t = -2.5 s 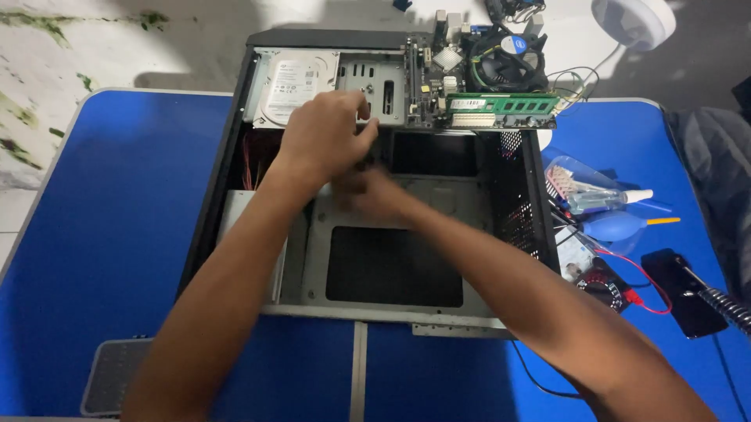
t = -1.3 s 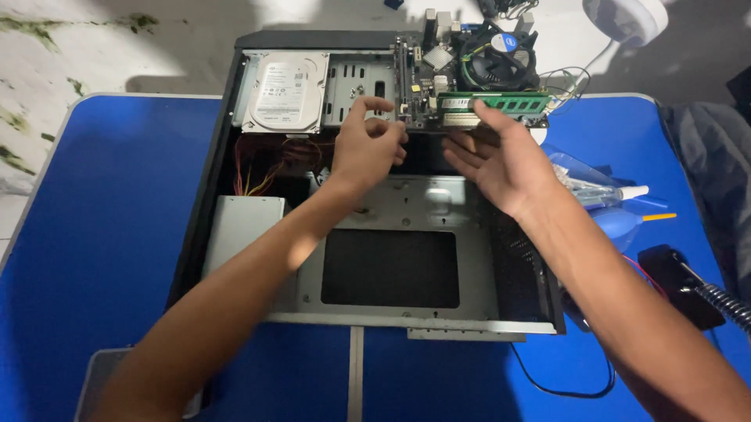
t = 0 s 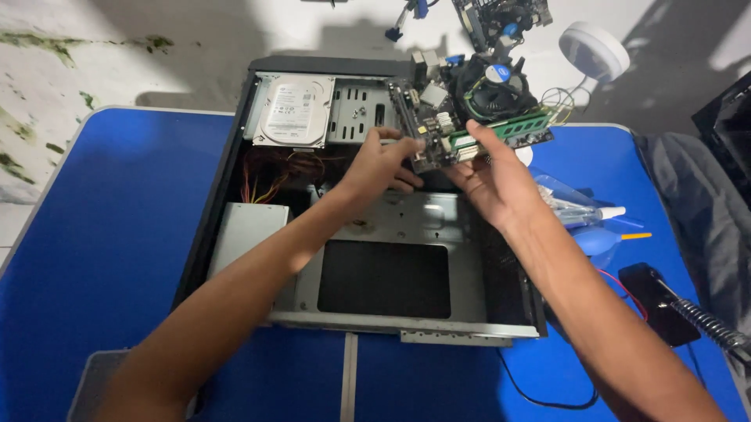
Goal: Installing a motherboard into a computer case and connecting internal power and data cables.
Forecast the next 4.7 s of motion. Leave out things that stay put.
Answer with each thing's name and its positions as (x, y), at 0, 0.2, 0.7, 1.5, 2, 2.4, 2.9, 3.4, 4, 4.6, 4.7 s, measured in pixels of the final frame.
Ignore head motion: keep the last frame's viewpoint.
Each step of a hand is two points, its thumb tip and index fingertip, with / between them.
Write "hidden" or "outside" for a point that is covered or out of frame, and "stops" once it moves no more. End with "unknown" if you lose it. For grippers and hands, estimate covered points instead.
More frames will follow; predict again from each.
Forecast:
motherboard with CPU fan: (469, 107) (456, 105) (415, 113) (416, 155) (414, 166) (405, 186) (407, 217) (426, 221) (423, 224) (408, 232) (407, 231)
left hand: (424, 144)/(400, 135) (422, 105)/(391, 117) (350, 90)/(323, 111) (371, 104)/(340, 106) (380, 123)/(380, 118) (378, 147)/(379, 153) (381, 182)/(368, 194) (363, 220)/(365, 199) (329, 218)/(321, 226) (386, 172)/(364, 189) (417, 177)/(384, 191)
right hand: (472, 125)/(466, 138) (458, 116)/(448, 129) (432, 153)/(428, 165) (429, 172)/(460, 118) (421, 204)/(442, 126) (423, 234)/(432, 153) (428, 255)/(426, 182) (430, 249)/(430, 182) (430, 249)/(431, 184) (434, 253)/(409, 192) (439, 252)/(402, 191)

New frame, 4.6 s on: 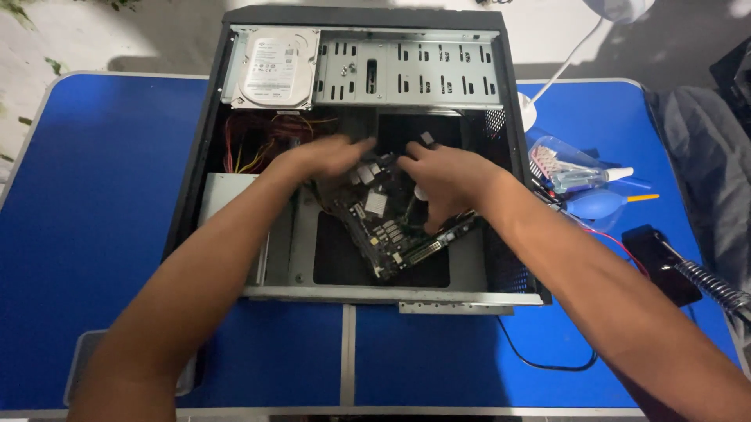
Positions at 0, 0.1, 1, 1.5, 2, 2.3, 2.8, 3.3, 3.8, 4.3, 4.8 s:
motherboard with CPU fan: (401, 207) (400, 207) (392, 208) (387, 210) (385, 211) (379, 206) (405, 210) (417, 198) (406, 210) (407, 225) (384, 236)
left hand: (376, 142)/(354, 162) (409, 147)/(376, 163) (395, 156)/(386, 148) (383, 154)/(376, 155) (385, 141)/(379, 143) (377, 135)/(368, 141) (378, 136)/(370, 143) (380, 145)/(371, 143) (386, 160)/(373, 162) (322, 212)/(320, 205) (324, 210)/(314, 200)
right hand: (429, 229)/(402, 164) (435, 228)/(394, 162) (437, 206)/(373, 176) (435, 212)/(368, 184) (434, 207)/(364, 186) (430, 210)/(367, 167) (364, 185)/(420, 130) (372, 172)/(420, 140) (375, 217)/(388, 147) (379, 238)/(372, 171) (355, 253)/(346, 189)

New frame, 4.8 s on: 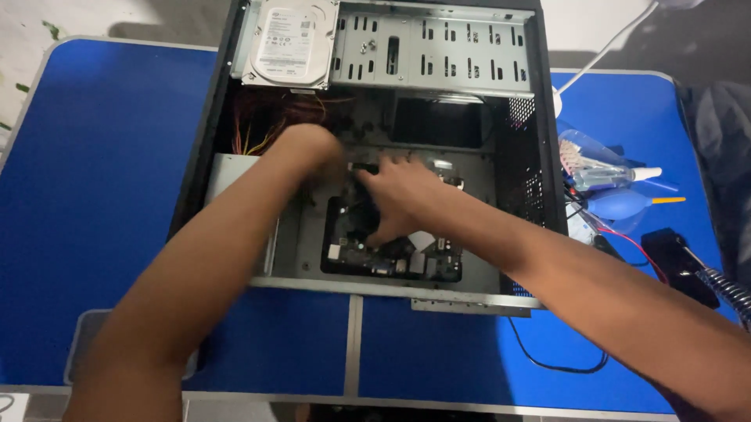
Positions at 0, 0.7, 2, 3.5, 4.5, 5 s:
motherboard with CPU fan: (397, 227) (371, 237) (366, 232) (368, 239) (359, 232) (355, 236)
left hand: (333, 196)/(322, 185) (331, 178)/(323, 168) (325, 170)/(321, 166) (371, 153)/(365, 135) (354, 163)/(342, 184) (348, 164)/(335, 180)
right hand: (366, 244)/(358, 175) (345, 265)/(330, 191) (331, 229)/(346, 190) (358, 279)/(345, 192) (348, 269)/(333, 181) (343, 272)/(323, 179)

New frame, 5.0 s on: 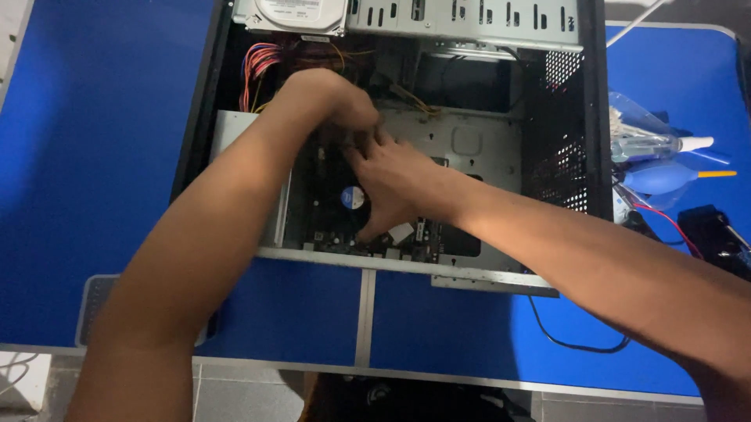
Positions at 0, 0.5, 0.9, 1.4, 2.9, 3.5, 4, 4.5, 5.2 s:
left hand: (368, 123)/(352, 142) (371, 133)/(356, 148) (372, 140)/(352, 158) (368, 134)/(351, 151) (378, 138)/(361, 154) (371, 133)/(355, 151) (367, 138)/(356, 135) (385, 139)/(357, 130) (383, 166)/(362, 147)
right hand: (359, 242)/(339, 140) (356, 245)/(344, 151) (361, 236)/(354, 166) (351, 244)/(348, 156) (355, 239)/(371, 192) (356, 245)/(353, 161) (354, 245)/(365, 173) (358, 237)/(373, 185) (359, 240)/(376, 190)

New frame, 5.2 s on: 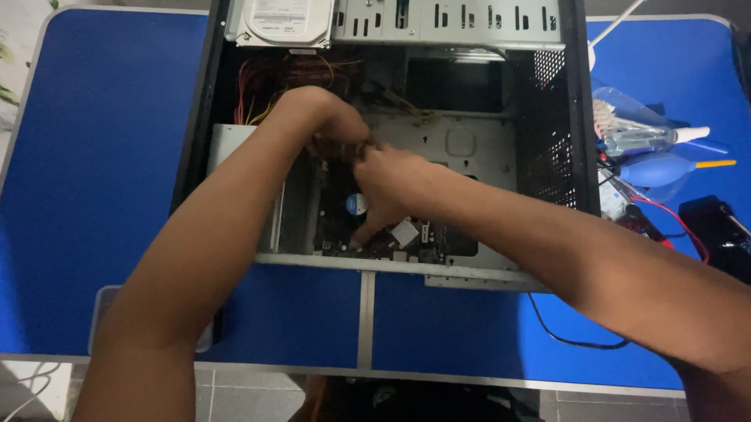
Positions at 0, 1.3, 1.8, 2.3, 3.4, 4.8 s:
left hand: (377, 169)/(357, 151) (330, 152)/(352, 161) (390, 135)/(359, 133) (414, 72)/(397, 81) outside/(379, 1) (474, 121)/(475, 116)
right hand: (355, 242)/(371, 192) (379, 234)/(377, 192) (395, 152)/(398, 143) (423, 55)/(427, 54) (406, 41)/(414, 37) (491, 137)/(490, 120)

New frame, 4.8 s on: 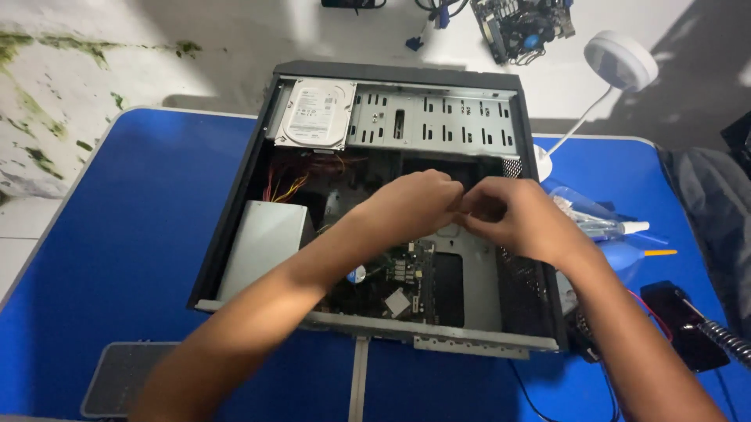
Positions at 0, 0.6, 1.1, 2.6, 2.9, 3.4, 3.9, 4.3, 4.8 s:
black and white screwdriver: hidden hidden hidden hidden (577, 194) (600, 171) (453, 164) (447, 172) (436, 185)
left hand: (451, 211)/(452, 208) (484, 207)/(488, 218) (517, 218)/(509, 222) (549, 206)/(539, 221) (558, 203)/(557, 209) (431, 219)/(433, 218) (401, 220)/(404, 220) (401, 210)/(408, 205) (404, 217)/(411, 213)
right hand: (462, 224)/(461, 211) (503, 225)/(501, 218) (524, 226)/(528, 214) (516, 212)/(522, 208) (562, 193)/(569, 195) (591, 155)/(582, 167) (436, 159)/(438, 170) (435, 172)/(437, 174) (418, 187)/(422, 182)

